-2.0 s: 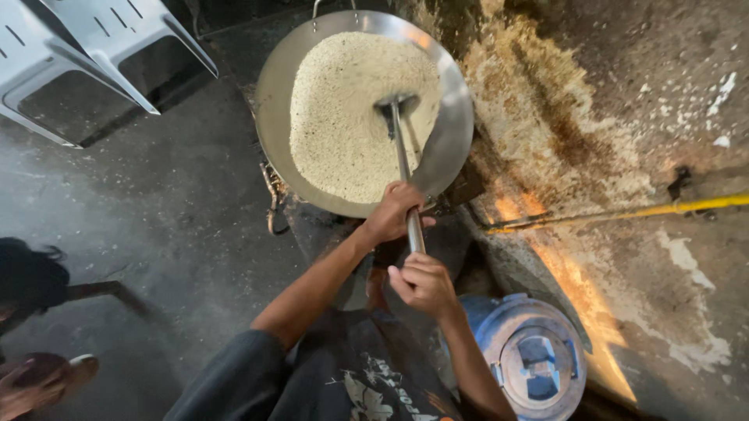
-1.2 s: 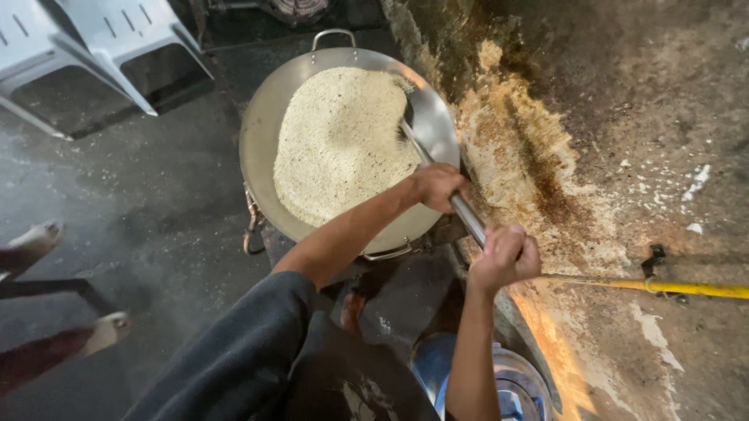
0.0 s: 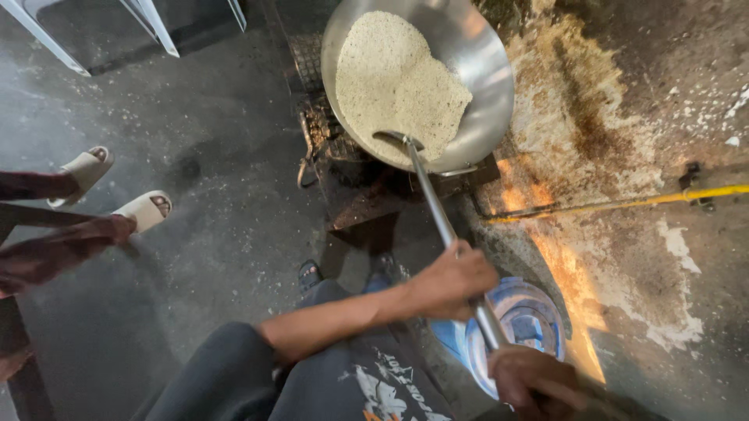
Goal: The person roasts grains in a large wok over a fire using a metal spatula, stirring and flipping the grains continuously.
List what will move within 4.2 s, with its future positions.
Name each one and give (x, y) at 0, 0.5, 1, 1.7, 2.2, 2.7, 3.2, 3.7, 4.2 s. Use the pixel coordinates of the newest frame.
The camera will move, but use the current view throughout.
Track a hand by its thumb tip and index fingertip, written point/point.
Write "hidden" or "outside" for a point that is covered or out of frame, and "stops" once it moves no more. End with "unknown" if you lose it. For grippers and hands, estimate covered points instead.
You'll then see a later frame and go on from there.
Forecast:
long metal spatula: (442, 222) (433, 161) (438, 161) (476, 193) (574, 152) (528, 90) (477, 127) (535, 198) (488, 168)
left hand: (478, 307)/(489, 292) (456, 237)/(451, 230) (454, 216)/(449, 216) (500, 217)/(494, 222) (592, 165)/(589, 160) (531, 108)/(532, 101) (483, 138)/(485, 139) (565, 225)/(567, 219) (513, 202)/(503, 203)
right hand: (502, 370)/(508, 387) (434, 233)/(447, 245) (448, 228)/(456, 235) (504, 262)/(521, 266) (714, 205)/(712, 236) (639, 111)/(639, 128) (580, 165)/(583, 190) (658, 285)/(655, 303) (515, 223)/(531, 232)

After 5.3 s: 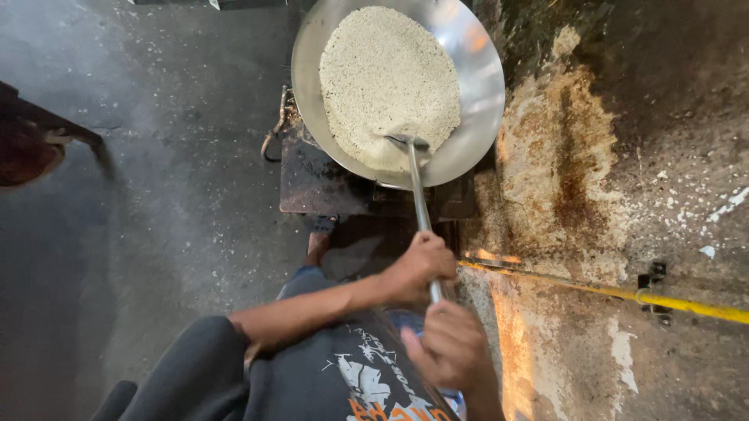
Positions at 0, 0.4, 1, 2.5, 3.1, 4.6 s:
long metal spatula: (423, 216) (427, 168) (531, 169) (419, 247) (409, 207) (518, 174)
left hand: (443, 292)/(447, 283) (451, 225)/(443, 207) (534, 204)/(536, 208) (451, 320)/(453, 314) (429, 272)/(422, 261) (516, 210)/(528, 205)
right hand: (411, 335)/(432, 356) (423, 254)/(433, 268) (610, 255)/(602, 274) (448, 372)/(453, 382) (410, 305)/(424, 329) (597, 290)/(585, 315)

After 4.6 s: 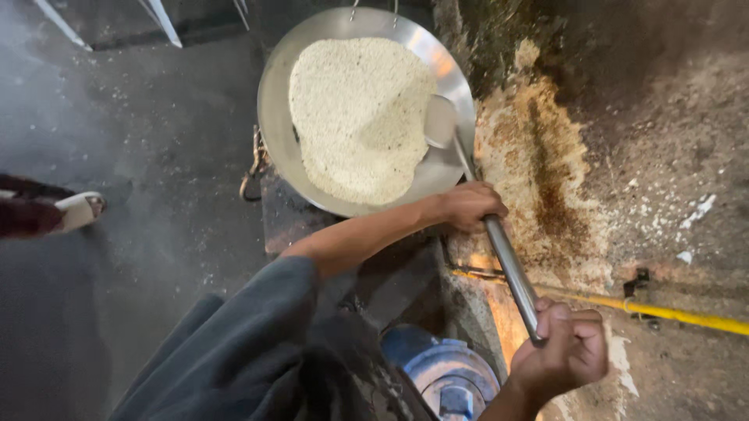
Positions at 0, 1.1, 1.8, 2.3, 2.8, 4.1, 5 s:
long metal spatula: (480, 196) (366, 213) (374, 241) (377, 234) (380, 192) (483, 169) (373, 213)
left hand: (486, 227)/(497, 220) (395, 232)/(391, 232) (411, 281)/(396, 283) (409, 281)/(395, 276) (400, 220)/(394, 216) (496, 210)/(494, 208) (407, 246)/(403, 242)
right hand: (563, 310)/(555, 337) (416, 323)/(431, 345) (386, 336)/(400, 355) (387, 348)/(401, 371) (370, 268)/(385, 286) (557, 250)/(561, 273) (451, 315)/(460, 339)

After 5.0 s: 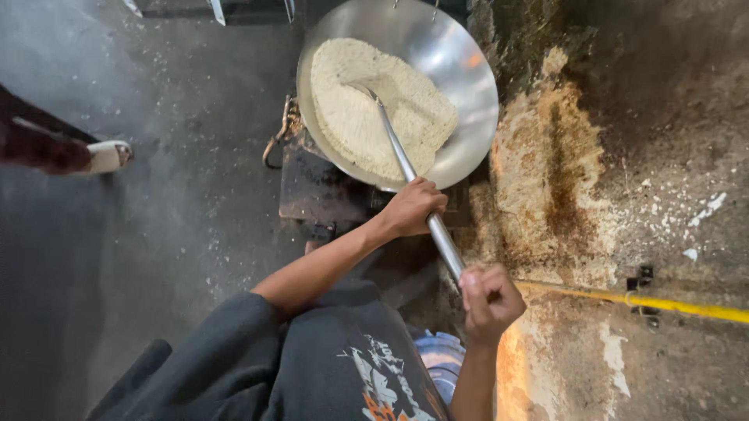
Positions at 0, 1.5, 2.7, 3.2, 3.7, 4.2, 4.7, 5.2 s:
long metal spatula: (412, 178) (288, 165) (312, 150) (300, 189) (272, 177) (332, 164) (370, 192) (401, 223)
left hand: (435, 220)/(433, 214) (285, 235)/(283, 231) (313, 218)/(301, 205) (303, 255)/(287, 244) (277, 266)/(265, 261) (334, 237)/(329, 232) (383, 256)/(383, 250) (426, 294)/(414, 288)
right hand: (477, 278)/(482, 302) (214, 242)/(222, 265) (220, 193)/(231, 219) (196, 231)/(201, 261) (153, 275)/(171, 302) (293, 239)/(296, 258) (340, 273)/(353, 286) (392, 350)/(403, 353)

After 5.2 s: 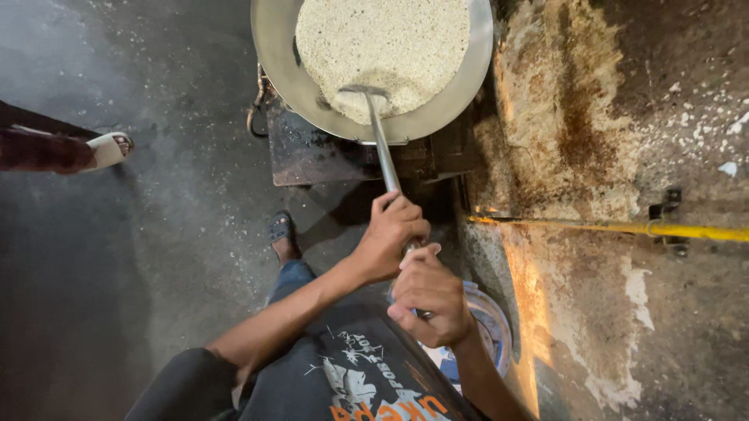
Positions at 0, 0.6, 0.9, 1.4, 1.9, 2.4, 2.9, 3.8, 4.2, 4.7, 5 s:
long metal spatula: (390, 175) (463, 127) (508, 115) (442, 114) (404, 141) (409, 169) (406, 169) (395, 193) (386, 120) (372, 106) (511, 109)
left hand: (430, 245)/(416, 241) (497, 167)/(479, 153) (522, 173)/(531, 168) (453, 159)/(452, 154) (415, 186)/(418, 180) (419, 219)/(424, 210) (417, 229)/(420, 224) (447, 261)/(421, 251) (422, 166)/(404, 164) (415, 156)/(401, 148) (555, 164)/(535, 152)
right hand: (393, 309)/(405, 311) (595, 236)/(556, 255) (596, 256)/(574, 267) (510, 219)/(498, 236) (480, 247)/(470, 250) (448, 288)/(446, 284) (435, 298)/(425, 295) (402, 330)/(394, 326) (377, 212)/(385, 220) (416, 199)/(410, 210) (645, 250)/(614, 278)

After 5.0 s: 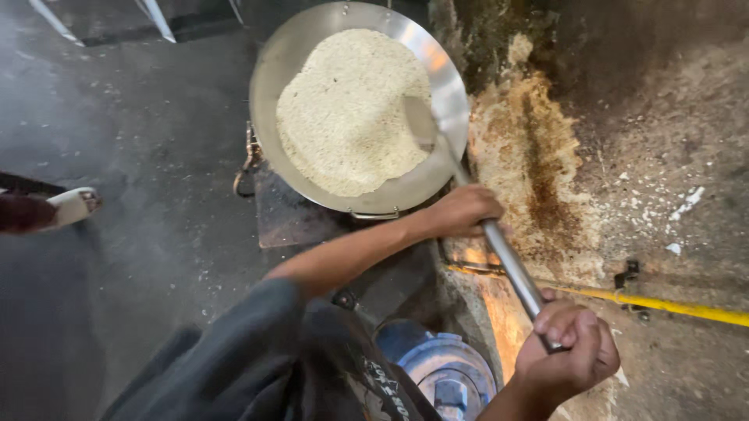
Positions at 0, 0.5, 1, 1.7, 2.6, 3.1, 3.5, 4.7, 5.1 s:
long metal spatula: (468, 189) (454, 133) (365, 173) (317, 229) (319, 173) (260, 181) (272, 176) (272, 209) (297, 210)
left hand: (509, 234)/(491, 223) (475, 156)/(475, 148) (391, 202)/(389, 200) (333, 304)/(327, 299) (314, 238)/(310, 227) (262, 240)/(269, 239) (279, 241)/(278, 240) (292, 268)/(296, 263) (316, 256)/(314, 257)
right hand: (586, 320)/(563, 347) (543, 179)/(541, 194) (416, 275)/(421, 294) (273, 323)/(293, 340) (243, 232)/(253, 249) (187, 254)/(196, 277) (212, 266)/(222, 287) (241, 288)/(253, 310) (273, 309)/(289, 324)

